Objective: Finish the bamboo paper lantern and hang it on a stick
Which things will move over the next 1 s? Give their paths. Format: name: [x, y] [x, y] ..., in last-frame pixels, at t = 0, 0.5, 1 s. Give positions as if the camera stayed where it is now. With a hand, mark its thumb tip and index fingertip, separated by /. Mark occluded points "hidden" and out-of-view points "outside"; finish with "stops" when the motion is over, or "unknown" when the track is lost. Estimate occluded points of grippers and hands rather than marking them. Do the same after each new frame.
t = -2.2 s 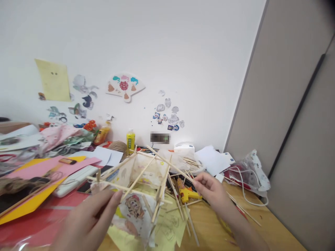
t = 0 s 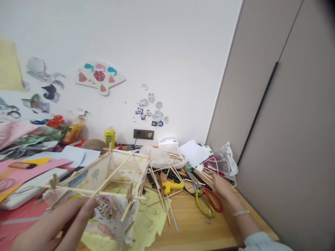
bamboo-framed paper lantern: hidden [107, 194] [96, 198]
bamboo stick: [210, 177] [193, 160] [131, 195]
right hand: [211, 176]/[211, 178] [202, 172]/[200, 175] [163, 213]/[162, 224]

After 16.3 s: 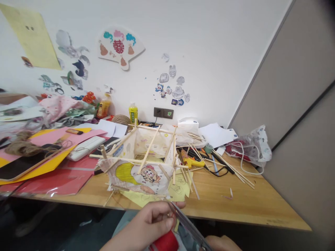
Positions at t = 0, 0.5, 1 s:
spool of red thread: [165, 243] [166, 250] [162, 244]
left hand: [177, 221]/[183, 216] [180, 241]/[181, 242] [167, 233]/[179, 200]

